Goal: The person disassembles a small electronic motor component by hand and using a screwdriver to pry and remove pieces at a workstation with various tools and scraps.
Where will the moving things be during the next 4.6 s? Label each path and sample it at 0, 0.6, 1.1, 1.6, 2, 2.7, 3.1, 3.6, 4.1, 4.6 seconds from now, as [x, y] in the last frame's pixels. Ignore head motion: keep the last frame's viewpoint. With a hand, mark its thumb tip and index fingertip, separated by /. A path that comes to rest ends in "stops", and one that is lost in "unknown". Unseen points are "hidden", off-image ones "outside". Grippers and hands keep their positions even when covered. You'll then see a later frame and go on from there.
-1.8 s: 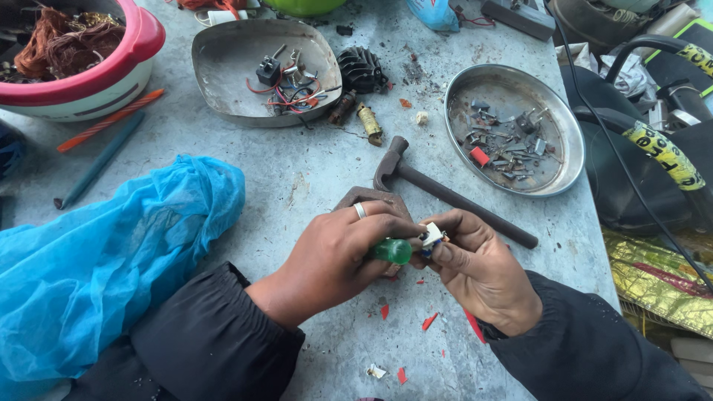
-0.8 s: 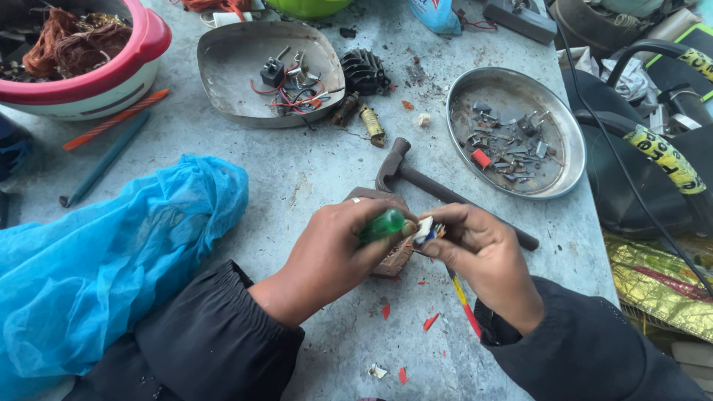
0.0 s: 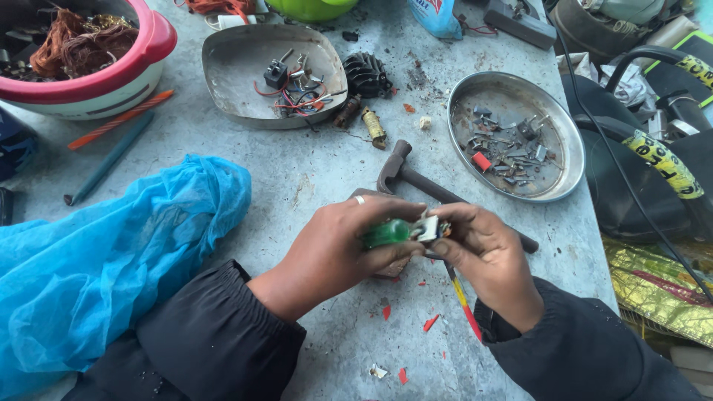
green-handled screwdriver: [387, 234] [395, 253] [392, 246] [383, 238] [384, 241] [397, 268] [393, 261] [389, 241] [389, 231] [394, 247]
small blue and white motor component: [431, 229] [426, 245] [433, 238] [431, 251] [431, 261] [430, 251] [433, 253] [439, 234] [428, 243] [430, 248]
left hand: [411, 253]/[417, 216] [397, 266]/[414, 238] [399, 258]/[415, 226] [417, 243]/[415, 233] [418, 247]/[421, 237] [418, 270]/[426, 229] [420, 261]/[427, 234] [421, 262]/[423, 224] [419, 265]/[414, 223] [419, 275]/[417, 230]
right hand: [435, 247]/[431, 214] [430, 248]/[427, 232] [437, 251]/[416, 238] [433, 270]/[419, 242] [418, 278]/[428, 242] [422, 267]/[436, 241] [422, 268]/[435, 240] [438, 252]/[429, 230] [438, 252]/[434, 224] [430, 263]/[434, 236]

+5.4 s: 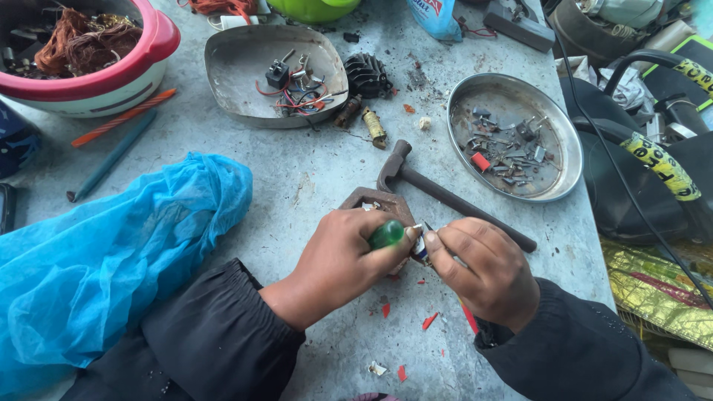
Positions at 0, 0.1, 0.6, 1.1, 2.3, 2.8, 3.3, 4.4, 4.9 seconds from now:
green-handled screwdriver: [387, 234] [387, 236] [386, 246] [385, 242] [391, 248] [381, 237] [389, 245] [324, 169] [348, 182]
small blue and white motor component: [420, 250] [424, 244] [423, 239] [424, 245] [426, 235] [429, 226] [426, 237] [384, 243] [386, 236]
left hand: [415, 239]/[407, 243] [411, 244]/[409, 231] [404, 252]/[410, 230] [404, 240]/[404, 224] [415, 255]/[412, 229] [405, 239]/[409, 218] [411, 250]/[404, 234] [341, 176]/[337, 151] [358, 199]/[361, 172]
right hand: [436, 255]/[427, 237] [428, 259]/[429, 231] [417, 260]/[424, 232] [420, 266]/[438, 241] [426, 256]/[436, 228] [441, 237]/[436, 213] [436, 247]/[438, 226] [393, 269]/[391, 243] [392, 260]/[393, 233]

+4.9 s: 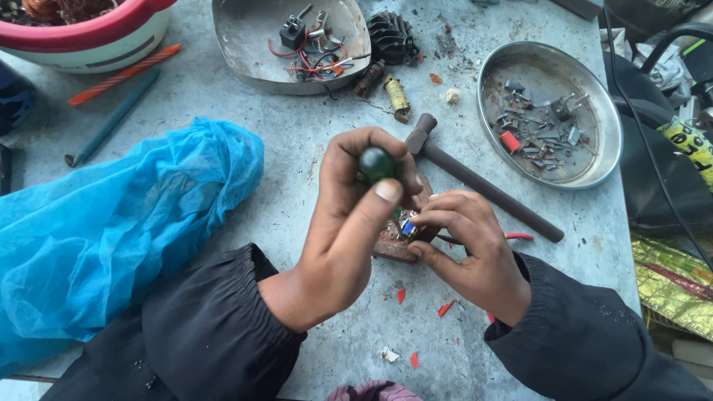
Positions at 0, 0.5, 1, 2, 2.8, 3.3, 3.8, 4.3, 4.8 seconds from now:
green-handled screwdriver: [378, 168] [382, 186] [385, 191] [410, 160] [429, 171] [437, 180] [418, 168] [391, 148] [390, 145]
left hand: [389, 189]/[393, 156] [397, 208]/[392, 171] [399, 212]/[399, 178] [432, 183]/[438, 157] [429, 207]/[447, 178] [443, 220]/[452, 187] [427, 204]/[435, 182] [415, 183]/[418, 164] [415, 181]/[417, 163]
right hand: [413, 252]/[417, 224] [414, 247]/[418, 217] [418, 247]/[416, 218] [419, 248]/[419, 220] [420, 249]/[419, 221] [420, 246]/[419, 219] [420, 238]/[422, 216] [423, 239]/[423, 207] [466, 208]/[471, 174]

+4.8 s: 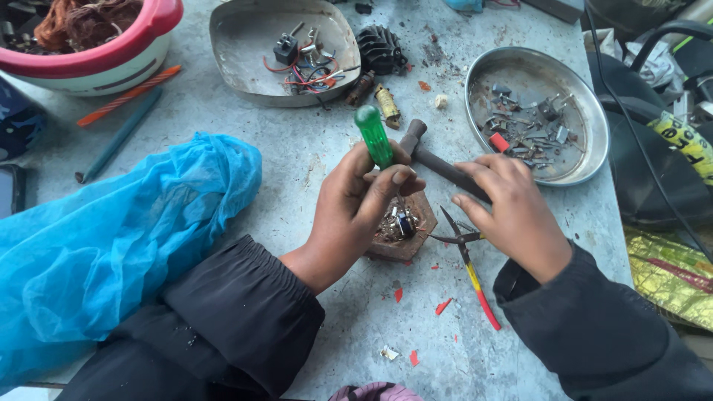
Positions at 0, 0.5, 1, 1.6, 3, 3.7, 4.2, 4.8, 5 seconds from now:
green-handled screwdriver: [377, 141] [390, 145] [391, 150] [400, 151] [346, 118] [347, 120] [365, 138] [389, 158] [401, 143]
small blue and white motor component: [404, 225] [404, 225] [404, 225] [404, 225] [407, 216] [415, 217] [412, 207] [408, 212] [406, 211]
claw hammer: [457, 176] [507, 100] [519, 123] outside [442, 168] stops
left hand: [401, 174]/[403, 157] [409, 178]/[412, 167] [414, 183]/[416, 171] [411, 185]/[414, 172] [368, 148]/[372, 134] [375, 151]/[378, 135] [391, 165]/[394, 147] [411, 185]/[421, 160] [421, 173]/[432, 148]
right hand: [455, 199]/[458, 167] [532, 159]/[538, 116] [584, 180]/[540, 70] [600, 119]/[576, 29] [411, 231]/[401, 202] [426, 230]/[414, 205] [414, 225]/[417, 198] stops

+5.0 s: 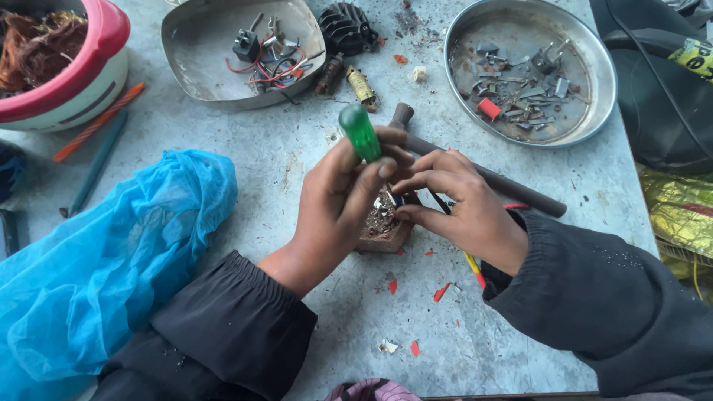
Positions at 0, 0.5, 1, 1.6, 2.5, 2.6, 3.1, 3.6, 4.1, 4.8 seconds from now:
green-handled screwdriver: [361, 136] [384, 122] [401, 126] [403, 128] [400, 139] [386, 132] [361, 130] [367, 127] [401, 127] [417, 125]
claw hammer: [475, 170] [475, 170] [452, 154] outside [508, 74] [464, 114] [471, 164] [471, 164] [471, 164] [454, 160]
left hand: [387, 166]/[396, 136] [405, 156]/[412, 131] [411, 161]/[418, 134] [414, 164]/[420, 142] [404, 174]/[410, 150] [395, 168]/[402, 147] [385, 163]/[392, 142] [390, 160]/[401, 127] [413, 164]/[416, 113] [424, 163]/[430, 134]
right hand: [403, 217]/[398, 189] [442, 186]/[440, 150] [457, 167]/[463, 145] [649, 92]/[653, 24] [537, 144]/[536, 75] [481, 161]/[466, 104] [410, 222]/[404, 188] [407, 217]/[400, 191] [407, 218]/[400, 186] [447, 180]/[455, 137]

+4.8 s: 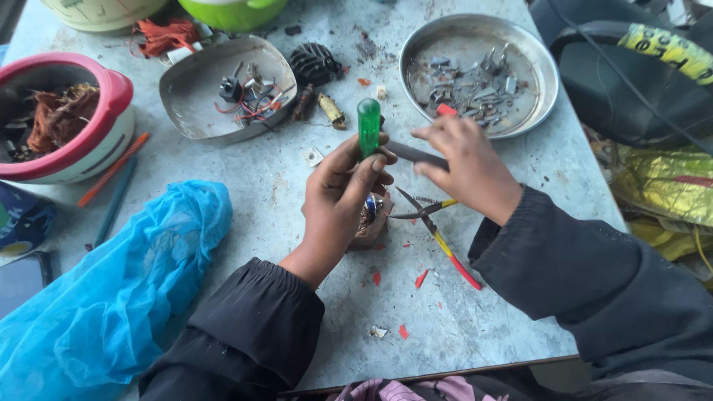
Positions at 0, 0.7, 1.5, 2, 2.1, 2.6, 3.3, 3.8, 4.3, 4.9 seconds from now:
green-handled screwdriver: [369, 130] [368, 133] [381, 136] [384, 133] [384, 133] [387, 138] [376, 136] [357, 138] [330, 135] [246, 104]
small blue and white motor component: [371, 208] [371, 208] [371, 208] [371, 208] [371, 208] [371, 208] [371, 208] [371, 208] [371, 208] [387, 191]
claw hammer: [421, 157] outside [520, 33] [484, 74] [480, 80] [586, 11] outside [420, 129] [394, 150] [394, 150]
left hand: [379, 162]/[383, 137] [377, 164]/[380, 142] [384, 169]/[388, 136] [385, 167]/[392, 137] [386, 167]/[394, 137] [387, 171]/[393, 142] [379, 171]/[386, 146] [367, 167]/[375, 149] [348, 162]/[354, 149] [278, 128]/[287, 112]
right hand: [415, 176]/[415, 137] [529, 84]/outside [537, 118]/outside [520, 148]/[500, 55] [514, 154]/[491, 59] [548, 94]/outside [553, 123]/[567, 2] [436, 160]/[411, 115] [385, 203]/[377, 173] [386, 206]/[376, 179]

